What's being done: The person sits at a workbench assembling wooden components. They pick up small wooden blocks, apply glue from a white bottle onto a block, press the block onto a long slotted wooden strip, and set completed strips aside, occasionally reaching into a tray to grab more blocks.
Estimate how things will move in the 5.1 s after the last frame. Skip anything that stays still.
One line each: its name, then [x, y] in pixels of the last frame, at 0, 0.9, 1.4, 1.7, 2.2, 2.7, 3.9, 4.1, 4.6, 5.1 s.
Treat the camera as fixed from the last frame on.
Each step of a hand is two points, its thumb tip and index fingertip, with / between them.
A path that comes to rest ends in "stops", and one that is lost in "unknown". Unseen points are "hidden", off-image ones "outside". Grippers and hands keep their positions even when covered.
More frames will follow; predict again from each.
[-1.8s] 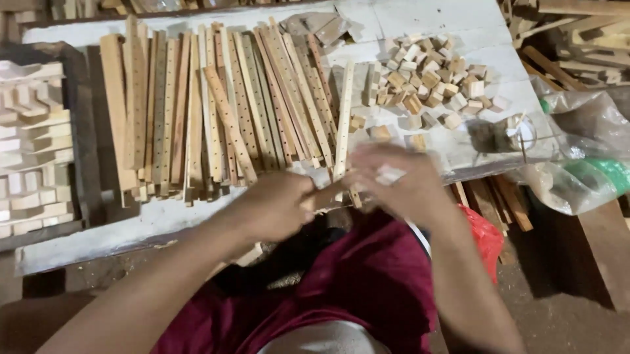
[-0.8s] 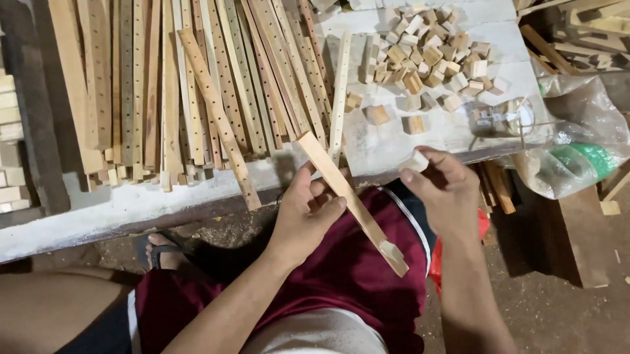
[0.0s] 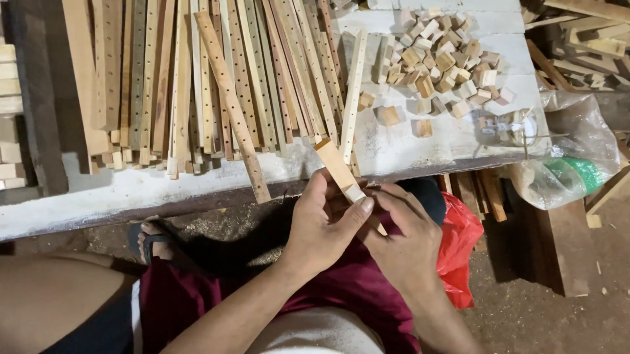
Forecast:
tan wooden strip: [358, 199] [358, 203] [349, 199] [349, 199] [352, 201] [348, 199] [334, 194] [295, 181] [66, 149] outside
small whitish wooden block: [354, 193] [357, 183] [345, 190] [345, 188] [348, 190] [346, 188] [312, 173] [242, 158] outside outside
left hand: [368, 203]/[350, 173] [370, 212]/[339, 160] [358, 198]/[342, 172] [358, 199]/[345, 173] [359, 202]/[341, 173] [351, 200]/[337, 168] [331, 173]/[315, 155] [284, 145]/[274, 147] outside outside
right hand: [364, 200]/[367, 195] [354, 200]/[366, 179] [356, 195]/[354, 195] [354, 192]/[350, 196] [352, 199]/[352, 200] [353, 196]/[352, 191] [339, 202]/[342, 181] [324, 198]/[326, 199] [159, 151]/[171, 140] outside

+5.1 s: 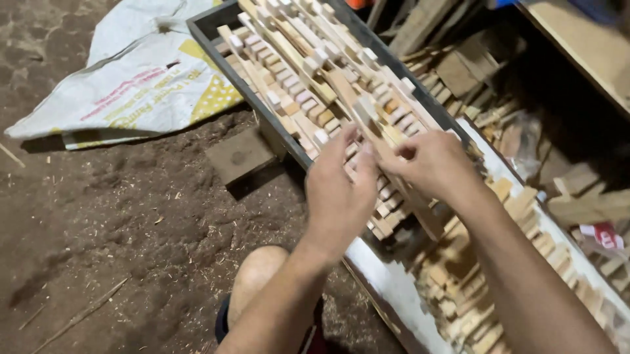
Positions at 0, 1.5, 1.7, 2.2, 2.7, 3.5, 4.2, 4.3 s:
tan wooden strip: [384, 152] [271, 55] [272, 57] [286, 65] hidden hidden hidden hidden
small whitish wooden block: [366, 108] [255, 30] [255, 31] [255, 29] hidden hidden hidden hidden
left hand: [375, 149]/[365, 125] [272, 90]/[258, 78] [269, 89]/[258, 77] [279, 90]/[268, 76] [464, 183]/[463, 164] outside outside outside
right hand: [385, 167]/[394, 163] [285, 73]/[291, 63] [285, 75]/[292, 63] [288, 49]/[293, 45] [474, 208]/[469, 205] outside outside outside

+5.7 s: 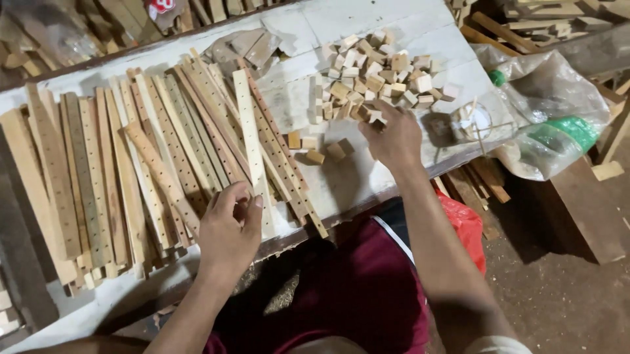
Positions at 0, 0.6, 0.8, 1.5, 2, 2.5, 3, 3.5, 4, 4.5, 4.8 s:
small tan wooden block: [375, 117] [293, 198] [280, 192] [304, 194] [317, 194] [371, 181] [364, 179] [363, 173] [352, 179] stops
small tan wooden block: [315, 156] [315, 156] [315, 156] [329, 181] [336, 183] stops
thin glue applicator stick: [478, 138] [478, 138] [478, 138] [478, 138] [478, 138] [472, 135] [483, 136] [441, 156] [382, 185] [375, 185] [375, 194]
left hand: [259, 198]/[245, 189] [293, 202]/[286, 190] [283, 193]/[278, 184] [304, 204]/[297, 181] [316, 200]/[312, 184] [369, 185]/[361, 171] [363, 185]/[354, 171] [356, 177]/[361, 158] [342, 184]/[353, 163] stops
right hand: [361, 128]/[370, 106] [305, 186]/[319, 213] [337, 172]/[321, 155] [337, 187]/[337, 184] [371, 174]/[373, 163] [465, 144]/[469, 137] [478, 139]/[474, 136] [452, 173]/[448, 182] [397, 196]/[393, 188] [392, 199]/[390, 189] [384, 205]/[383, 194]

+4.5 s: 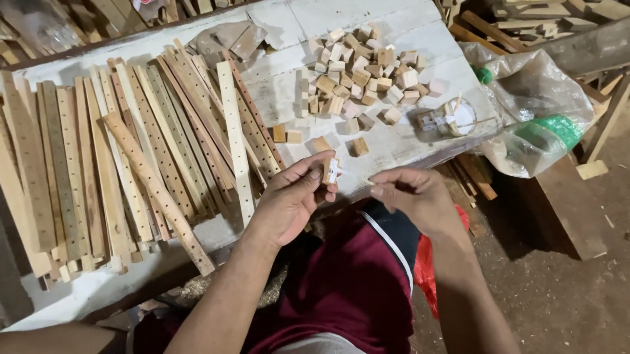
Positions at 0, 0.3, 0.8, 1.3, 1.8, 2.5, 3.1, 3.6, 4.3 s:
small tan wooden block: [331, 171] [330, 171] [363, 182] [356, 187] [349, 186] [349, 186] hidden hidden hidden
small tan wooden block: [320, 175] [320, 175] [320, 175] [320, 175] [320, 175] [323, 175] [335, 185] [336, 193] [345, 179]
thin glue applicator stick: [356, 177] [357, 186] [468, 132] [468, 133] [470, 131] [408, 165] [362, 194] [365, 195] [415, 174]
left hand: [319, 173]/[330, 153] [321, 174]/[331, 154] [365, 192]/[362, 180] [348, 199]/[345, 193] [307, 157]/[298, 144] [319, 184]/[318, 176] [324, 186]/[338, 183] [324, 192]/[336, 192] [340, 178]/[347, 176]
right hand: [374, 191]/[372, 182] [366, 197]/[365, 187] [466, 142]/[464, 136] [468, 139]/[465, 134] [471, 139]/[472, 143] [416, 173]/[413, 179] [377, 205]/[376, 200] [378, 210]/[380, 197] [418, 178]/[416, 168]

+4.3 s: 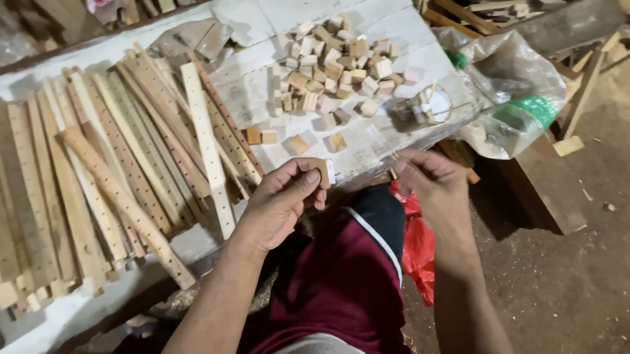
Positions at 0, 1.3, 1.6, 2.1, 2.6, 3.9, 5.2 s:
pale cream strip with holes: [209, 149] [209, 149] [209, 149] [209, 149] [211, 146] [285, 228] [281, 223]
small tan wooden block: [321, 173] [309, 169] [298, 179] [278, 183] [278, 151] [274, 217] [267, 212]
thin glue applicator stick: [394, 162] [435, 118] stops
left hand: [317, 173]/[325, 170] [302, 183]/[303, 166] [279, 185]/[284, 165] [260, 188]/[271, 164] [217, 168]/[216, 165] [280, 231]/[265, 197] [275, 225]/[246, 174]
right hand: [397, 166]/[395, 156] [321, 165]/[314, 178] [315, 168]/[310, 185] [295, 166]/[296, 199] [297, 143]/[291, 167] [300, 216]/[305, 229] [278, 216]/[283, 209]

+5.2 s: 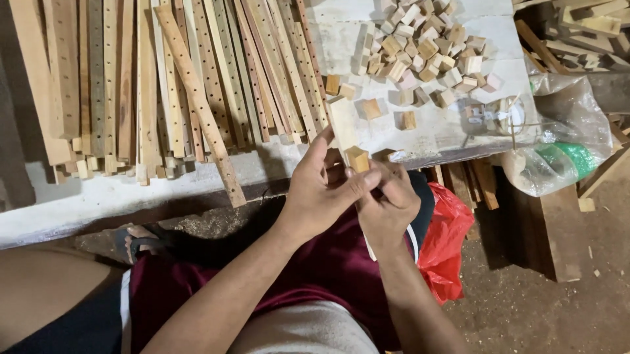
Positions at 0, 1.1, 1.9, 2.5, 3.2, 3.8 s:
pale cream strip with holes: [356, 177] [355, 178] [296, 144] [329, 187] [365, 197] [360, 204]
small tan wooden block: [392, 157] [392, 157] [392, 157] [392, 157] [422, 173] [356, 186]
small tan wooden block: [358, 159] [344, 164] [232, 102] [292, 252] [390, 251] hidden
left hand: [374, 172]/[341, 118] [357, 170]/[352, 149] [281, 116]/[159, 12] [328, 167]/[334, 151] [360, 192]/[349, 161] [364, 195]/[351, 165]
right hand: [352, 171]/[361, 164] [342, 170]/[349, 170] [343, 194]/[348, 204] [440, 154]/[443, 137] [407, 181]/[424, 172] [368, 194]/[370, 193]

